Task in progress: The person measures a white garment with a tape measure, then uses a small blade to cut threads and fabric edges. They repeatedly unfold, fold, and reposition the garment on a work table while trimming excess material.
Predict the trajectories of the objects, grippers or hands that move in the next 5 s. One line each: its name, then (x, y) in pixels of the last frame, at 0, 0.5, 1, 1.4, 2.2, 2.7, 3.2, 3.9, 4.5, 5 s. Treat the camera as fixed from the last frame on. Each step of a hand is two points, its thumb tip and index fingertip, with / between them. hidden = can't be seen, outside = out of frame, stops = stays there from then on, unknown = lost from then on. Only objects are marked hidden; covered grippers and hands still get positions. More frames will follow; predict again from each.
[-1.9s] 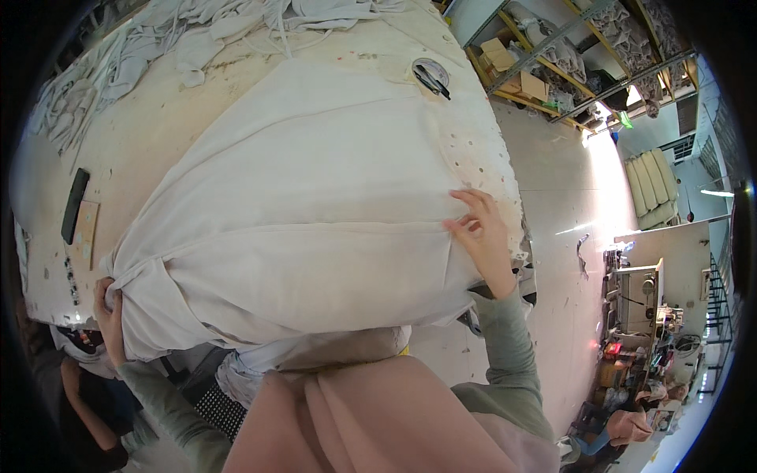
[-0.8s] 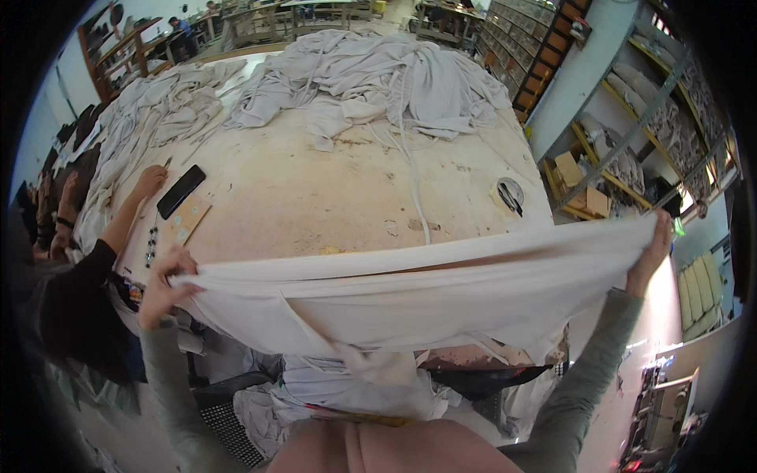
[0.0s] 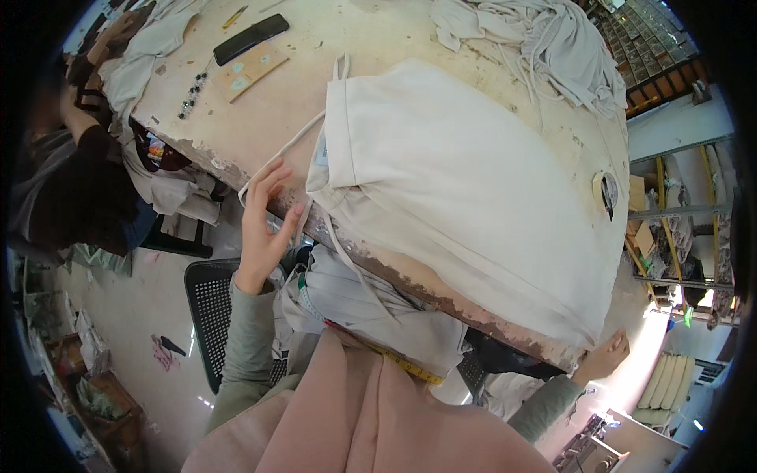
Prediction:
white wrap skirt with ties: (467, 189) (471, 187) (483, 193) (489, 199) (548, 234) (524, 234) (564, 346) (491, 204) (495, 228) (495, 228)
left hand: (305, 207)/(298, 175) (344, 164)/(333, 154) (342, 183)/(326, 161) (321, 226)/(303, 207) (435, 150)/(436, 139) (214, 22)/(210, 25) (135, 29)/(134, 16) (327, 85)/(326, 58) (304, 102)/(306, 74) (302, 108)/(302, 87)
right hand: (618, 330)/(620, 326) (476, 254)/(483, 243) (364, 192)/(373, 172) (371, 183)/(383, 180) (471, 197)/(482, 177) (553, 328)/(558, 317) (633, 403)/(639, 388) (570, 287)/(592, 275) (555, 309)/(581, 299) (539, 293)/(566, 278)

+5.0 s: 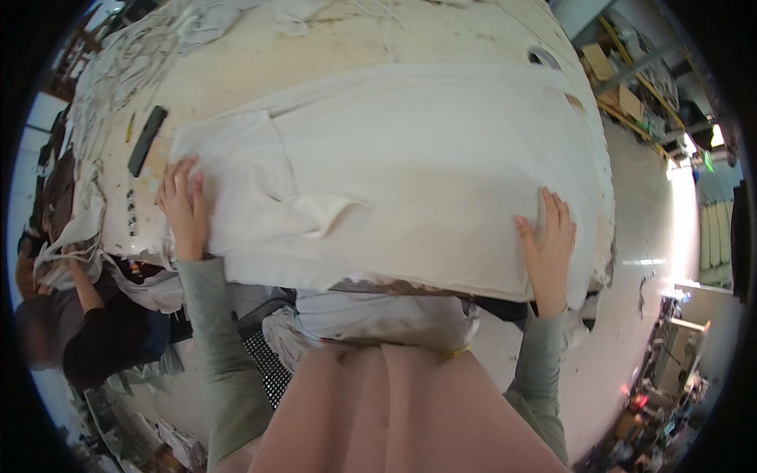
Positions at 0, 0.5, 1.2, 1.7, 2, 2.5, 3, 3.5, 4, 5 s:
white wrap skirt with ties: (384, 183) (367, 170) (363, 180) (380, 180) (373, 185) (359, 189) (354, 182) (355, 182) (384, 184) (251, 349)
left hand: (201, 178)/(194, 160) (218, 247)/(209, 233) (242, 144)/(242, 132) (276, 95)/(264, 91) (253, 115)/(247, 101) (174, 272)/(175, 266) (204, 294)/(215, 278) (223, 233)/(230, 220) (216, 200)/(193, 184) (223, 360)/(217, 351)
right hand: (518, 222)/(543, 191) (337, 215)/(328, 200) (317, 259)/(309, 220) (354, 289)/(345, 238) (393, 294)/(371, 278) (404, 298)/(396, 279) (303, 309)/(300, 297) (381, 262)/(345, 241) (555, 219)/(578, 196) (530, 94)/(543, 67)

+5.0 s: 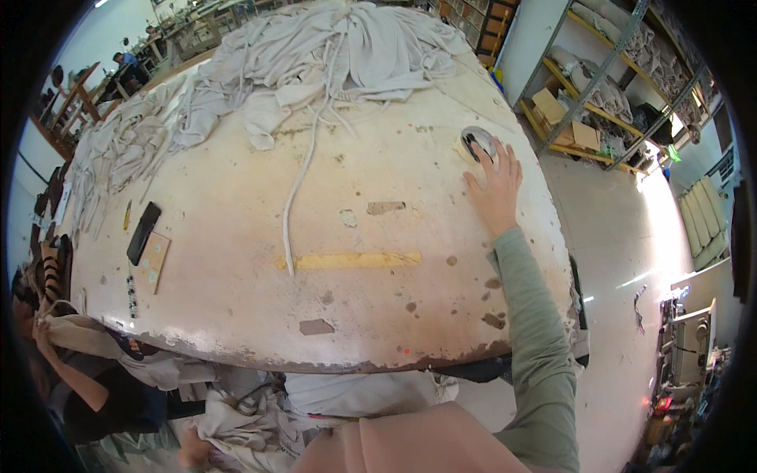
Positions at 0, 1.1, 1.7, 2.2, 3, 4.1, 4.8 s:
white wrap skirt with ties: (331, 77) (295, 110) (310, 205) (339, 283) (311, 215) (306, 245) (312, 241)
left hand: (220, 434)/(214, 426) (313, 184)/(310, 189) (383, 405)/(389, 399) (330, 186)/(313, 163) (158, 191)/(147, 147) (306, 306)/(300, 277) (321, 296)/(321, 277)
right hand: (468, 174)/(476, 146) (494, 144)/(507, 126) (358, 327)/(342, 299) (433, 396)/(411, 371) (602, 196)/(638, 156) (610, 193)/(615, 168) (599, 199)/(602, 178)

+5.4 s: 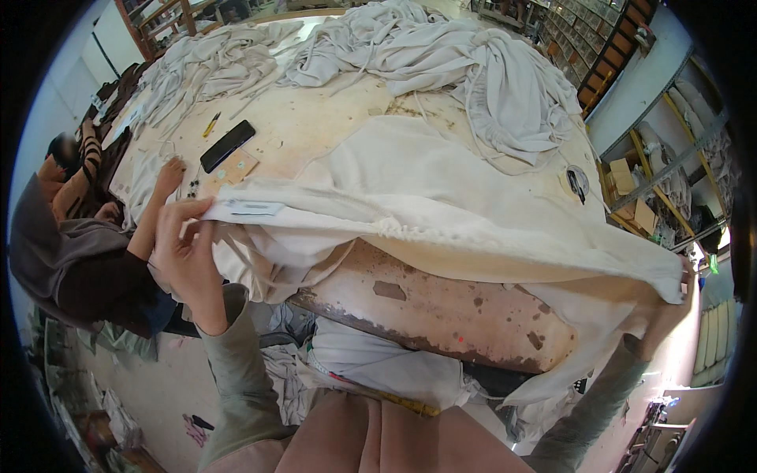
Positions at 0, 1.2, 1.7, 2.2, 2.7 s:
white wrap skirt with ties: (408, 201) (465, 175) (463, 213) (469, 214) (460, 213)
left hand: (219, 226)/(217, 206) (234, 196)/(235, 186) (492, 320)/(509, 327) (478, 304)/(481, 282) (480, 310)/(477, 284)
right hand: (668, 270)/(678, 251) (549, 316)/(553, 308) (574, 337)/(593, 328) (569, 344)/(593, 341) (569, 345)/(591, 346)

